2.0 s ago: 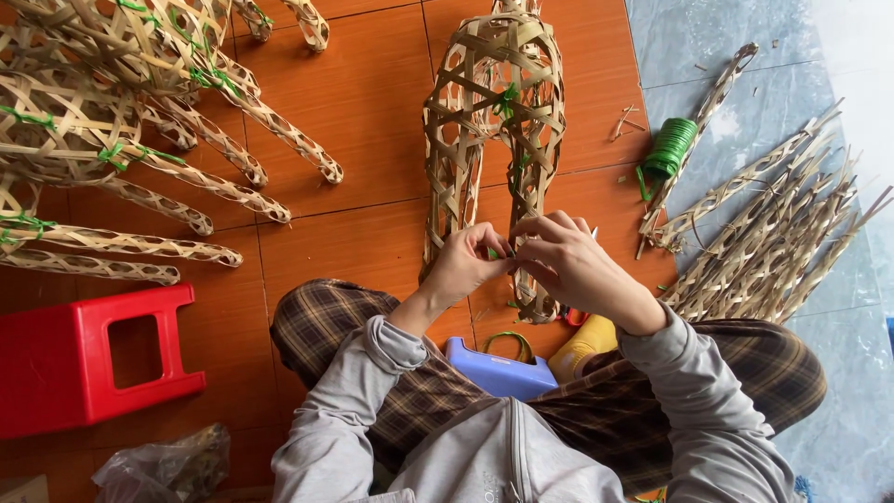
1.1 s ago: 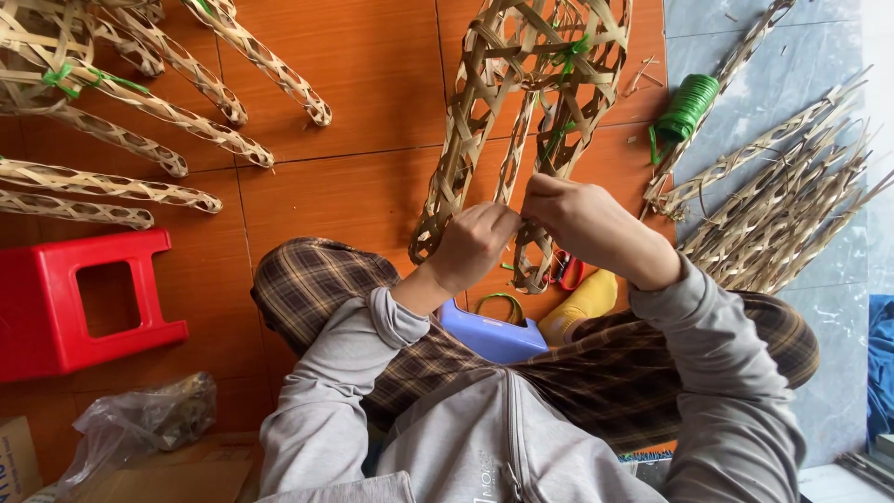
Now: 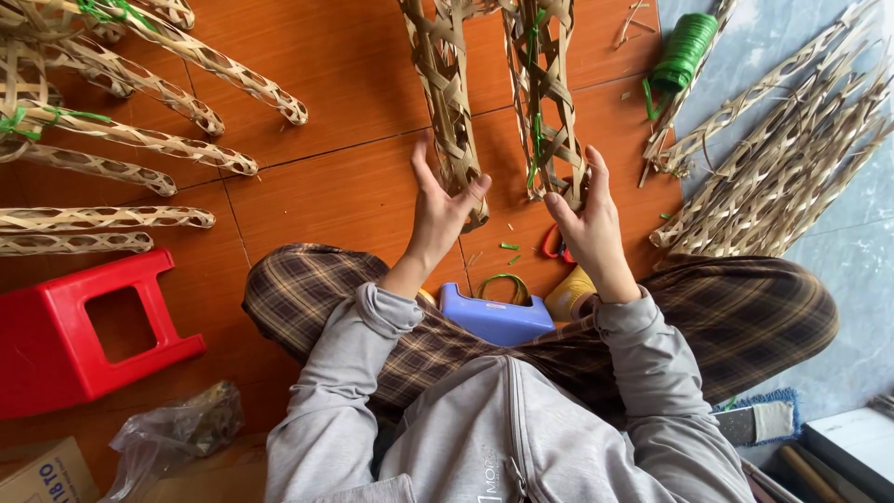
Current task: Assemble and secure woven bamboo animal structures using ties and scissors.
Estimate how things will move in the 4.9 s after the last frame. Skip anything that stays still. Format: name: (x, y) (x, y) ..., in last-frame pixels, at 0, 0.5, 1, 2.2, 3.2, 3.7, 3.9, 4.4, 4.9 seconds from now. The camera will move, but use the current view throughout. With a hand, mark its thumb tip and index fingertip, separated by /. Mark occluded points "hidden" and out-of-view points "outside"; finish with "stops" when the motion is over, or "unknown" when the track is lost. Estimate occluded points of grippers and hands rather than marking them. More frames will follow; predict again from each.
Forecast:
woven bamboo animal frame: (496, 42) (482, 52) (492, 41) (483, 34) (478, 56) (482, 12) outside outside (516, 46)
left hand: (485, 179)/(424, 134) (479, 183)/(423, 141) (475, 186)/(421, 147) (483, 195)/(440, 151) (480, 183)/(427, 144) (434, 133)/(409, 118) (460, 150)/(426, 135) (406, 101)/(372, 76) (431, 162)/(403, 126)
right hand: (546, 196)/(588, 146) (551, 190)/(544, 174) (555, 183)/(582, 163) (529, 136)/(585, 94) (548, 179)/(586, 128) (454, 209)/(483, 129) (492, 241)/(512, 148) (587, 149)/(599, 129) (548, 142)/(562, 128)

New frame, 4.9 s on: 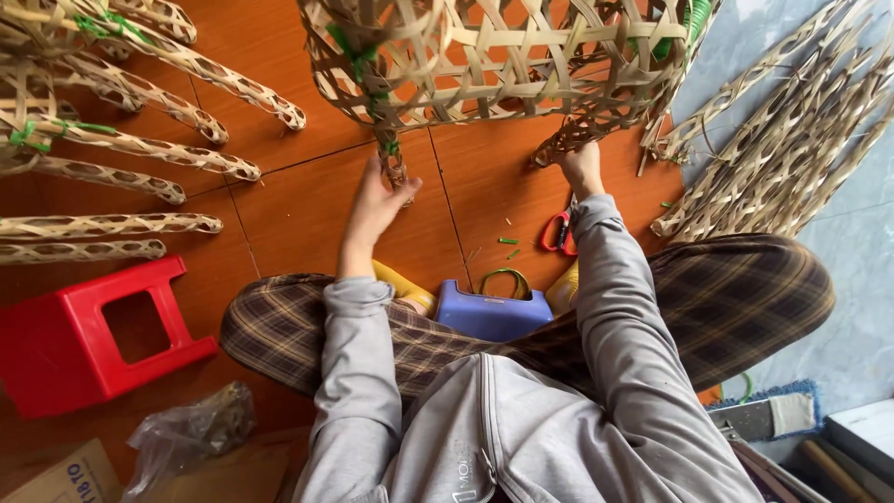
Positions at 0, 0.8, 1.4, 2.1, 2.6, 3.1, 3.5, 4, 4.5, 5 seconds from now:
woven bamboo animal frame: (503, 59) (451, 84) (463, 184) (465, 80) (444, 77) (442, 141) (462, 141) (484, 108) (515, 98) (518, 95)
left hand: (420, 178)/(393, 144) (372, 123)/(382, 111) (389, 106)/(398, 103) (377, 121)/(389, 119) (349, 126)/(352, 122) (362, 162)/(373, 140) (372, 180)/(386, 177) (348, 143)/(368, 147) (368, 127)/(404, 131) (371, 127)/(402, 132)
right hand: (546, 148)/(560, 133) (578, 148)/(581, 144) (594, 137)/(596, 131) (593, 126)/(596, 117) (591, 145)/(583, 132) (561, 110)/(558, 91) (567, 122)/(571, 100) (573, 144)/(582, 128) (567, 161)/(590, 139) (564, 173)/(580, 149)

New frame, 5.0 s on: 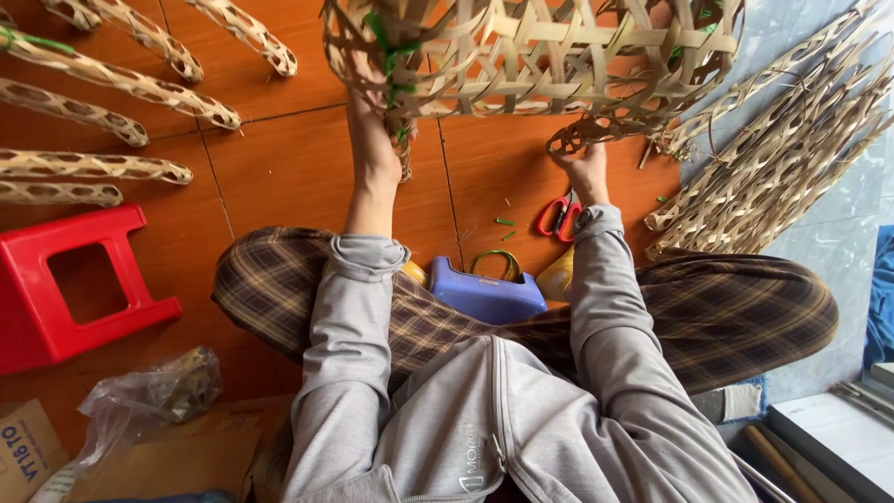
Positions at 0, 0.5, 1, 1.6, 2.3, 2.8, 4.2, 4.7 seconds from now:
woven bamboo animal frame: (524, 56) (507, 48) (529, 42) (542, 17) (523, 31) stops
length of green plastic tie: (494, 264) (494, 264) (494, 264) (494, 264) (480, 250) (458, 205) (444, 207) (429, 226)
left hand: (355, 71)/(392, 83) (355, 93)/(376, 75) (356, 71)/(402, 72) (369, 54)/(419, 82) (375, 96)/(361, 75) (457, 188)/(446, 173) (451, 178)/(448, 179) (450, 167)/(446, 174)
right hand: (552, 148)/(572, 124) (577, 136)/(583, 130) (562, 138)/(591, 118) (562, 138)/(603, 116) (491, 222)/(496, 220) (472, 171)/(472, 171) (466, 196)/(466, 178) (456, 188)/(450, 177)

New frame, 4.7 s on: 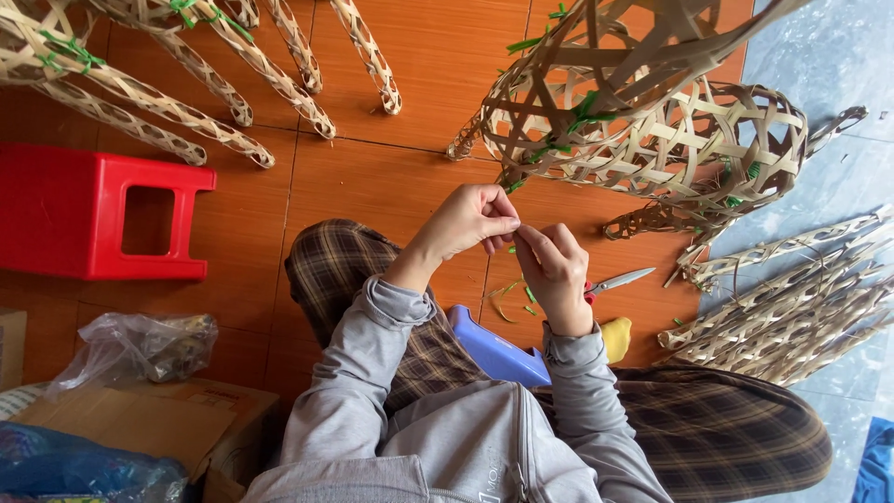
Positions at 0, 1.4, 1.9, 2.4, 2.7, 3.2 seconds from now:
woven bamboo animal frame: (640, 123) (566, 84) (570, 79) (561, 84) (563, 83) (573, 88)
length of green plastic tie: (514, 251) (437, 220) (434, 219) (411, 221) (416, 219) (429, 223)
left hand: (517, 218)/(511, 223) (519, 187)/(514, 174) (519, 163)/(498, 168) (510, 155)/(505, 148) (517, 161)/(512, 146) (522, 167)/(523, 153)
right hand: (519, 236)/(520, 225) (542, 166)/(543, 164) (542, 157)/(540, 160) (539, 163)/(544, 156) (538, 167)/(540, 158) (546, 170)/(562, 169)

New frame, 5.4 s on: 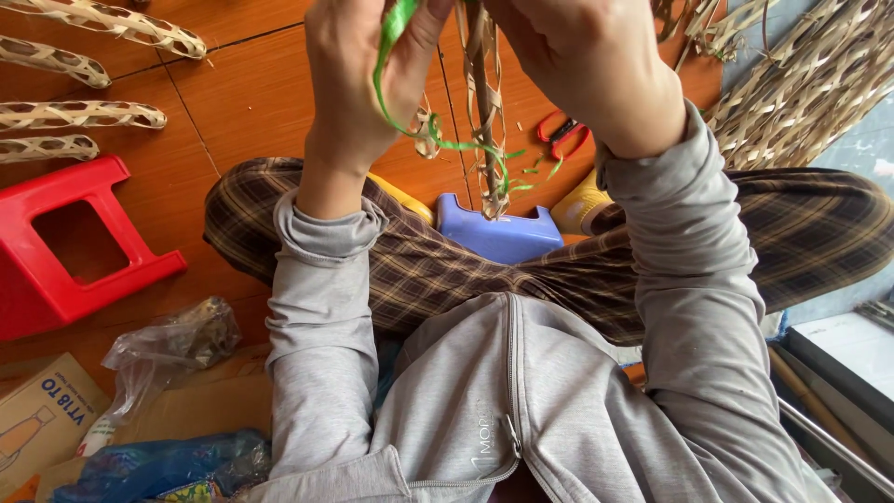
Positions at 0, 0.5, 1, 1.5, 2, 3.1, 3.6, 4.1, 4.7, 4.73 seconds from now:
woven bamboo animal frame: (481, 70) outside outside outside outside outside outside outside outside outside
length of green plastic tie: (394, 112) (519, 120) (491, 146) (466, 150) (439, 169) (537, 105) (585, 90) (583, 87) (458, 98) (453, 109)
left hand: outside (488, 44)/(481, 52) (452, 84)/(453, 68) (499, 100)/(482, 92) (417, 117)/(440, 117) (468, 75)/outside (487, 64)/(467, 38) (467, 118)/(449, 123) outside outside/(402, 0)
right hand: (517, 7)/outside (517, 40)/(521, 5) (528, 77)/(529, 64) (539, 34)/(550, 53) (512, 130)/(508, 117) (489, 79)/(483, 56) (489, 58)/(482, 61) (511, 40)/(532, 54) (467, 142)/(438, 123) (476, 153)/(449, 140)

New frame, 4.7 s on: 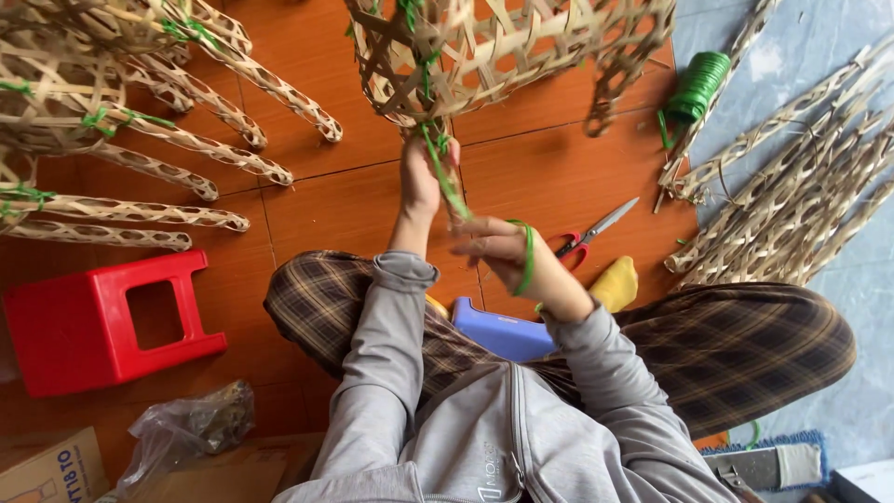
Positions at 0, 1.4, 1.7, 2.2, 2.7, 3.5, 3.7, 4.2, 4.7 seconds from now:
woven bamboo animal frame: (496, 49) (553, 43) (553, 43) (553, 43) (557, 40) (613, 6) outside (634, 15) (636, 16)
red-handled scissors: (587, 239) (526, 246) (479, 188) (542, 276) (524, 276) stops
length of green plastic tie: (475, 217) (488, 227) (501, 239) (470, 271) stops
left hand: (423, 131)/(444, 144) (451, 167)/(457, 186) (453, 172)/(464, 184) (426, 158)/(406, 138) (445, 130)/(447, 99) (507, 165)/(491, 143) (504, 171)/(492, 146) (473, 194)/(464, 157) (509, 172)/(496, 151)
right hand: (490, 245)/(470, 233) (540, 284)/(528, 264) (497, 211)/(489, 209) (531, 271)/(542, 264) (489, 187)/(502, 178) (568, 170)/(576, 139) (574, 187)/(581, 151) (578, 209)/(603, 202) (528, 274)/(536, 261)

